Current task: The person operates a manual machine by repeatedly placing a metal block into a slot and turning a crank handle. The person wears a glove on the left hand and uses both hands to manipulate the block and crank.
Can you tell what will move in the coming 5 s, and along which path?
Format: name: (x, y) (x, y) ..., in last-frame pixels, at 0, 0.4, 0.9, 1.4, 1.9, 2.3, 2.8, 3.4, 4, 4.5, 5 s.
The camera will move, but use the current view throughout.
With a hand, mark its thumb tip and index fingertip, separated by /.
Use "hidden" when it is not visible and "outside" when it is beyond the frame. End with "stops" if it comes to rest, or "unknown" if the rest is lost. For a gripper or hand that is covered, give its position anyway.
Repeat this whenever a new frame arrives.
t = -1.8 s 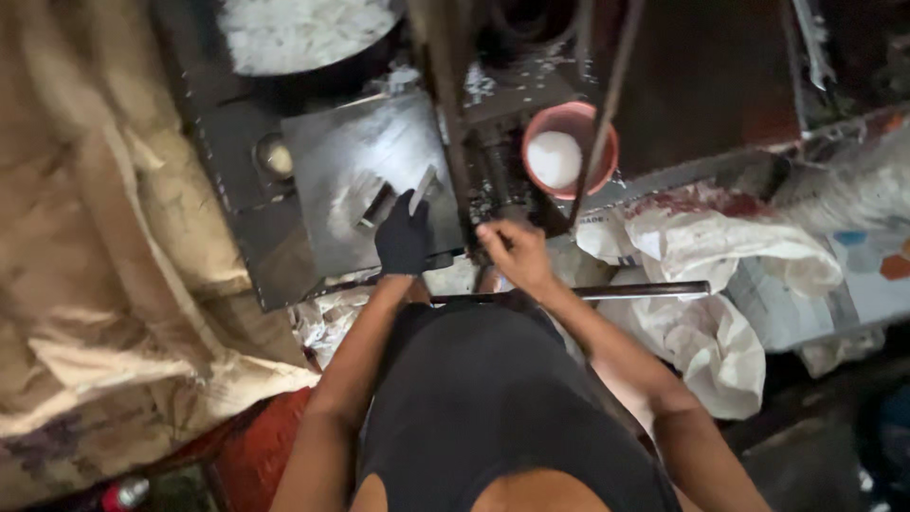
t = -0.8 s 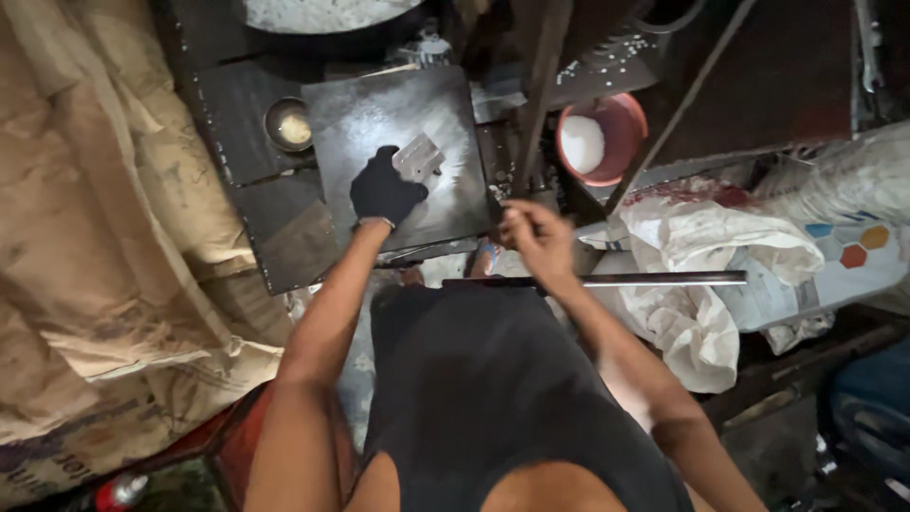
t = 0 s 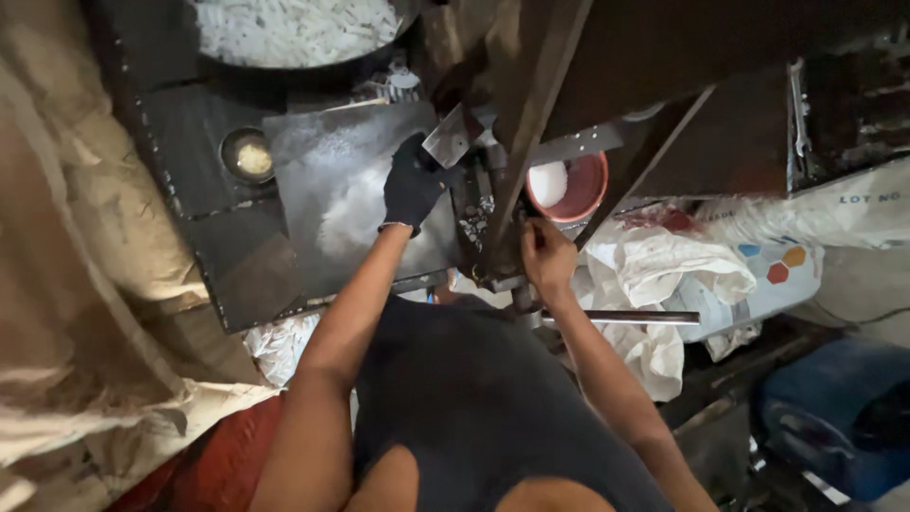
metal T-bar crank handle: (547, 316) (547, 316) (547, 316) (547, 316) (506, 303) (524, 308) (513, 317) (530, 308) stops
left hand: (459, 173)/(419, 142) (456, 175)/(431, 132) (473, 155)/(461, 131) (418, 182)/(421, 174) (401, 259)/(398, 247) (436, 342)/(430, 333) (426, 347)/(414, 335) (527, 220)/(524, 216) (525, 225)/(527, 228) (530, 224)/(532, 229) (534, 223)/(534, 237)
right hand: (528, 226)/(531, 221) (521, 229)/(525, 224) (522, 230)/(526, 224) (536, 257)/(542, 254) (529, 285)/(530, 283) (644, 296)/(614, 281) (669, 242)/(643, 260) (759, 217)/(738, 217) outside outside outside

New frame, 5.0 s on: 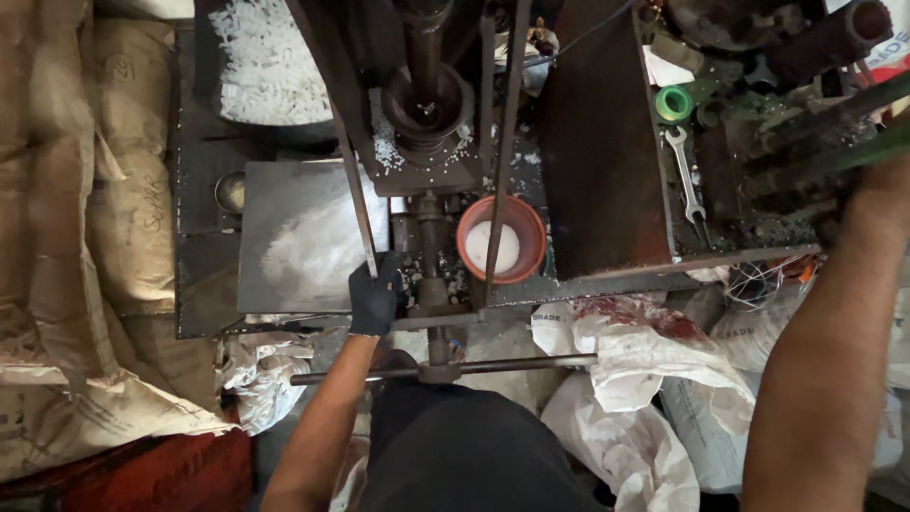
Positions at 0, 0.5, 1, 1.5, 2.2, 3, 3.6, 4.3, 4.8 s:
metal T-bar crank handle: (441, 370) (441, 370) (441, 370) (435, 365) (452, 385) (448, 386) (445, 378) stops
green machine lever: (842, 156) (903, 157) outside outside hidden hidden hidden hidden hidden
left hand: (396, 255)/(399, 270) (398, 258)/(405, 269) (397, 268)/(398, 267) (345, 392)/(328, 380) (345, 381)/(336, 376) (301, 284)/(311, 285) (376, 248)/(376, 227) (389, 209)/(384, 184) (290, 262)/(265, 236)
right hand: (851, 127)/(867, 128) (883, 139)/(892, 146) outside unknown

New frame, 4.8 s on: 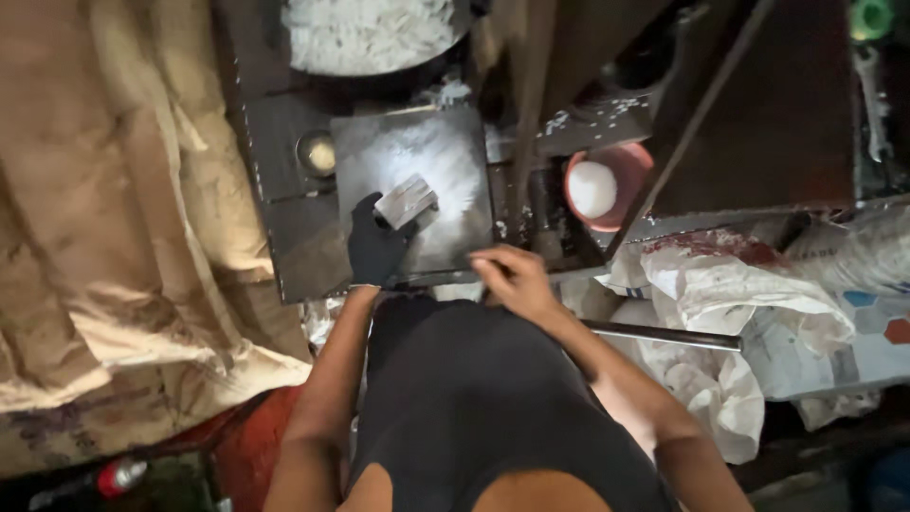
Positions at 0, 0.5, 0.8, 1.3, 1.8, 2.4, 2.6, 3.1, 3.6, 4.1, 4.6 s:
steel mold block with guide pins: (402, 199) (404, 199) (403, 202) (403, 202) (403, 202) (406, 213) (409, 212) (456, 220) (460, 226) (409, 220) (413, 214)
flat steel mold half: (414, 209) (419, 211) (431, 227) (449, 205) hidden hidden hidden hidden hidden hidden hidden
left hand: (408, 223)/(376, 198) (376, 280)/(377, 274) (419, 280)/(405, 240) (455, 217)/(443, 198) (502, 158)/(489, 150) (421, 246)/(398, 182) (405, 207)/(407, 189) (457, 252)/(450, 185) (452, 248)/(461, 200) (393, 188)/(393, 181) (393, 193)/(391, 178)
right hand: (484, 258)/(482, 247) (399, 234)/(442, 186) (422, 249)/(453, 198) (462, 278)/(459, 265) (565, 229)/(570, 231) (567, 231)/(570, 235) (566, 229)/(570, 232) (565, 236)/(569, 238) (569, 241)/(573, 241) (442, 243)/(443, 243) (438, 229)/(434, 230)

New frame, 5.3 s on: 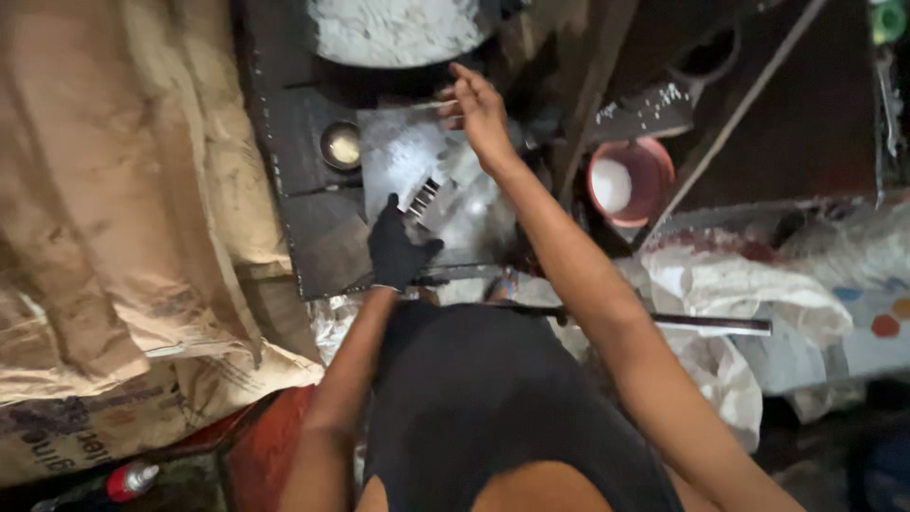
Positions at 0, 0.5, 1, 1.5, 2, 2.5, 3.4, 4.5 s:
steel mold block with guide pins: (429, 203) (422, 194) (426, 209) (426, 209) (426, 209) (440, 196) (508, 130) hidden
flat steel mold half: hidden hidden hidden hidden (465, 228) (452, 206) (516, 140) hidden
left hand: (438, 243)/(394, 195) (434, 210)/(407, 192) (498, 233)/(488, 211) (519, 169)/(507, 159) (436, 248)/(420, 229) (449, 225)/(422, 192) (516, 154)/(487, 124) (539, 140)/(521, 105)
right hand: (461, 98)/(451, 88) (437, 175)/(428, 166) (587, 226)/(589, 228) (582, 217)/(586, 223) (466, 233)/(489, 197) (466, 213)/(469, 200) (583, 212)/(587, 213) (597, 165)/(595, 163)

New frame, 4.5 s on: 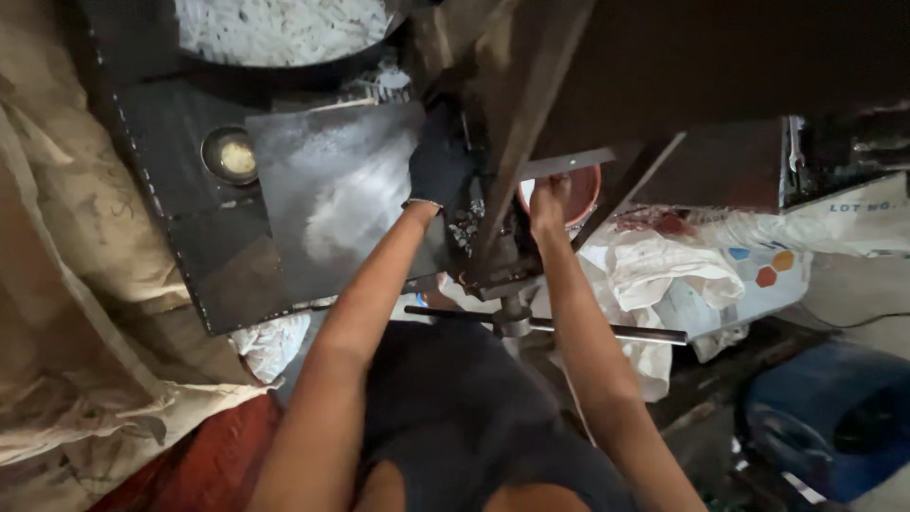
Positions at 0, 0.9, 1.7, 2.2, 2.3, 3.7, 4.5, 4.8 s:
metal T-bar crank handle: (516, 323) (516, 323) (539, 320) (497, 305) (488, 301) (555, 306) (559, 316) (559, 316)
left hand: (476, 152)/(453, 112) (468, 147)/(436, 107) (446, 173)/(438, 152) (398, 255)/(394, 242) (404, 268)/(403, 262) (543, 249)/(531, 230) (531, 228)/(533, 231) (533, 227)/(533, 227)
right hand: (538, 168)/(535, 165) (524, 125)/(510, 125) (576, 314)/(567, 305) (535, 294)/(544, 279) (508, 303)/(515, 285) (702, 222)/(681, 226) outside outside

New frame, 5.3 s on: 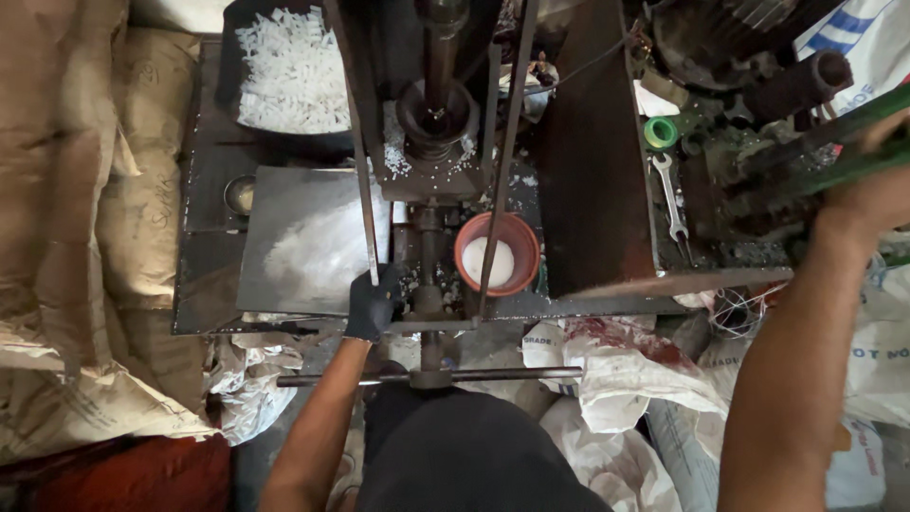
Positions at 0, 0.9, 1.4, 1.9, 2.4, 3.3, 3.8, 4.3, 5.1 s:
metal T-bar crank handle: (431, 377) (431, 377) (431, 377) (437, 382) (441, 383) (434, 392) (444, 399) stops
green machine lever: (845, 172) (840, 179) (811, 188) (811, 188) hidden hidden hidden hidden hidden
left hand: (397, 268)/(404, 275) (393, 269)/(401, 274) (391, 287)/(386, 283) (346, 393)/(329, 385) (336, 389)/(323, 382) (355, 343)/(367, 340) (335, 322)/(341, 310) (413, 237)/(403, 219) (315, 267)/(289, 236)
right hand: (897, 125)/(870, 133) (872, 132)/(859, 142) (890, 246)/(884, 257) (816, 306)/(835, 293) (590, 353)/(581, 366) (271, 390)/(273, 390) (365, 311)/(362, 320) (461, 230)/(457, 233) (436, 223)/(438, 219)

